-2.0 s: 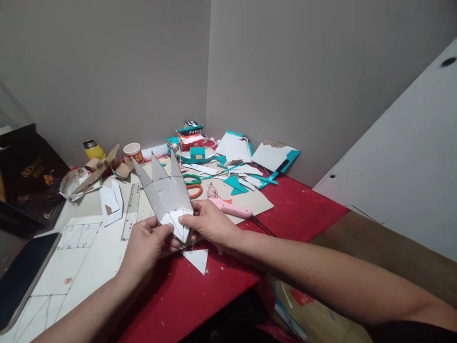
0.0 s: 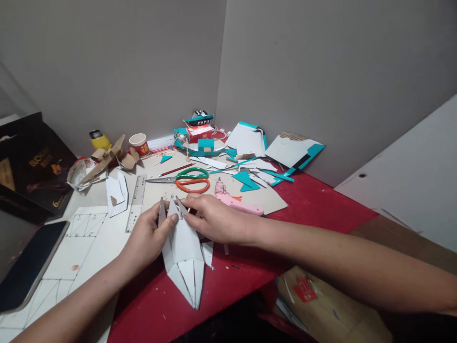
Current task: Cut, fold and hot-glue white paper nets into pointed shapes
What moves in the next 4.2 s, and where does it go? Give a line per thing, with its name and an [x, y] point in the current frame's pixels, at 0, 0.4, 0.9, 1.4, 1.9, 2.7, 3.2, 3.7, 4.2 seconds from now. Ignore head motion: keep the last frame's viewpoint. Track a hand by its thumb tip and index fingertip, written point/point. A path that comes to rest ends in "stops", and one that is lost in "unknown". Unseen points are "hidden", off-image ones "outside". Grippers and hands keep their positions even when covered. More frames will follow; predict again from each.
white pointed cardboard net with teal back: [184, 248] [184, 247] [187, 249] [188, 246] [190, 250] [191, 252] [192, 250] [190, 253] [190, 256]
left hand: [177, 214]/[176, 218] [177, 216]/[179, 218] [183, 217]/[180, 224] [174, 207]/[176, 202] [179, 210]/[177, 216] [180, 214]/[180, 219] [181, 212]/[183, 205] stops
right hand: [184, 215]/[175, 218] [188, 216]/[172, 216] [180, 209]/[183, 214] [184, 208]/[190, 213] [184, 212]/[187, 216] [188, 214]/[188, 225] [189, 211]/[181, 213] [188, 212]/[187, 215] [190, 217]/[189, 217]

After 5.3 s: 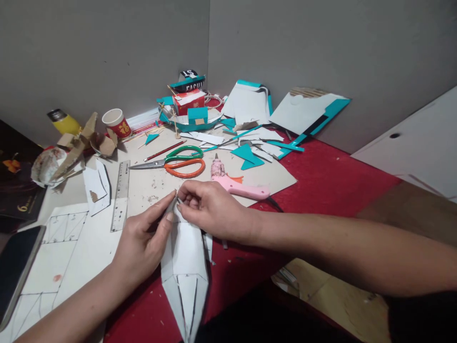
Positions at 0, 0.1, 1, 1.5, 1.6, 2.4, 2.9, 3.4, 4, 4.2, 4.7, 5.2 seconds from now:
white pointed cardboard net with teal back: [185, 253] [185, 254] [185, 257] [187, 260] [187, 260] [185, 266] [184, 270] [186, 270] [174, 276] [168, 272] [168, 299] [151, 275]
pink hot glue gun: [228, 183] [228, 183] [228, 183] [228, 183] [228, 183] [228, 183] [228, 183] [228, 183] [223, 186] [229, 186] [271, 161] [226, 173]
left hand: [172, 218]/[176, 194] [171, 213]/[176, 194] [171, 210]/[175, 196] [174, 212]/[179, 201] [174, 211]/[178, 203] [172, 212]/[174, 204] [171, 214]/[175, 208] [173, 215]/[176, 211] [173, 216]/[176, 217] [171, 211]/[175, 211] [175, 231]/[182, 218] [149, 213]/[151, 202]
right hand: [184, 208]/[184, 208] [182, 208]/[182, 209] [182, 211]/[181, 212] [182, 211]/[180, 213] [181, 212]/[179, 214] [174, 217]/[180, 214] [175, 218]/[179, 221] [175, 217]/[180, 219] [220, 190]/[212, 182] [246, 196]/[235, 183] [256, 183]/[245, 167] unknown

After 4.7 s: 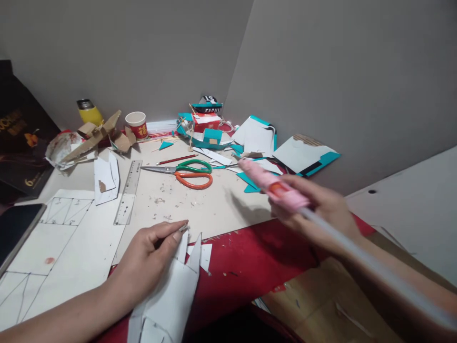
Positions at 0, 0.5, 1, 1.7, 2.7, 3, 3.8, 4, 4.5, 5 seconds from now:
white pointed cardboard net with teal back: [169, 295] [158, 269] [174, 251] [172, 256] [165, 261] stops
pink hot glue gun: [275, 189] [234, 190] [196, 190] [206, 186] [218, 233] [217, 233] [217, 235] [218, 235] [228, 206] [217, 195]
left hand: [183, 232]/[190, 222] [164, 211]/[165, 201] [172, 202]/[173, 192] [174, 210]/[174, 210] [172, 207]/[171, 212] [172, 207]/[171, 212] [173, 209]/[172, 213] [172, 208]/[171, 213] [171, 208]/[169, 213] [169, 207]/[168, 210]

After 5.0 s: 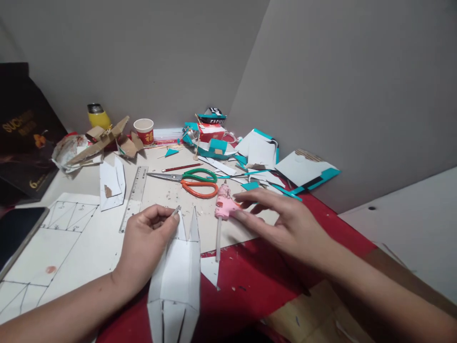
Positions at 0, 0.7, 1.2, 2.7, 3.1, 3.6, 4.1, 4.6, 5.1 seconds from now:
white pointed cardboard net with teal back: [178, 273] [192, 282] [197, 279] [195, 284] [197, 286] [188, 274] [183, 279] [185, 275] [187, 275]
pink hot glue gun: [226, 205] [238, 207] stops
left hand: [181, 215]/[178, 218] [184, 223]/[182, 219] [187, 228]/[186, 222] [189, 228]/[193, 228] [189, 230]/[192, 231] [188, 223]/[191, 229] [185, 224]/[193, 220] stops
right hand: [234, 214]/[230, 202] [193, 230]/[194, 232] [196, 229]/[198, 235] [199, 228]/[198, 232] [200, 230]/[199, 238] [197, 229]/[191, 217] [194, 235]/[179, 222] [194, 231]/[181, 224] [193, 230]/[180, 223]

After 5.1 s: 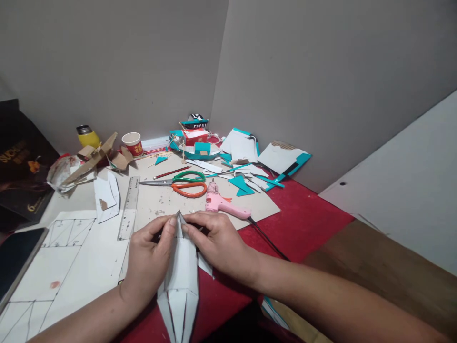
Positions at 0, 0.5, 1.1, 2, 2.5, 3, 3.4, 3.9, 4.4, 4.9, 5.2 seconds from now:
white pointed cardboard net with teal back: [181, 268] [185, 267] [187, 271] [177, 270] [159, 283] [145, 276] [150, 269] [150, 271] [149, 270] [150, 270] [151, 263]
pink hot glue gun: [221, 203] [221, 203] [221, 203] [221, 203] [218, 203] [275, 200] [232, 225] [231, 231] [229, 233] [228, 235] [231, 216]
left hand: [175, 223]/[181, 219] [177, 221]/[183, 222] [180, 229]/[181, 225] [181, 221]/[175, 220] [185, 230]/[177, 224] [168, 227]/[172, 221] [168, 226]/[171, 219] [172, 226]/[170, 222] [173, 225]/[169, 222] [173, 226]/[170, 223] [173, 213]/[165, 210]
right hand: [184, 227]/[171, 223] [185, 225]/[173, 225] [186, 226]/[177, 229] [193, 213]/[190, 213] [234, 213]/[225, 205] [252, 211]/[229, 186] [223, 239]/[229, 241] [223, 244]/[238, 244] [221, 245]/[235, 246] [221, 246]/[233, 248] [223, 219]/[229, 221]

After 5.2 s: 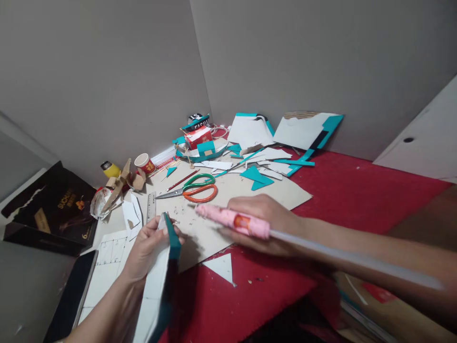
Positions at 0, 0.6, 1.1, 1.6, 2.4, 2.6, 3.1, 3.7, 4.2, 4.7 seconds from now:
white pointed cardboard net with teal back: [160, 278] [184, 277] [190, 288] [196, 290] [194, 294] [195, 295] [200, 296] stops
pink hot glue gun: [234, 221] [228, 202] [237, 204] stops
left hand: [172, 230]/[170, 227] [181, 233]/[177, 235] [175, 236]/[181, 246] [177, 238]/[181, 240] [176, 239]/[181, 247] [177, 240]/[182, 244] [180, 244]/[183, 249] [184, 245]/[185, 252] [189, 246]/[188, 249] [192, 248]/[189, 249]
right hand: [221, 228]/[232, 228] [225, 212]/[221, 199] [190, 237]/[189, 247] [190, 239]/[191, 247] [188, 244]/[190, 251] [188, 248]/[191, 251] [192, 245]/[192, 250] [194, 247]/[194, 253] [193, 244]/[194, 251] [193, 243]/[193, 249]

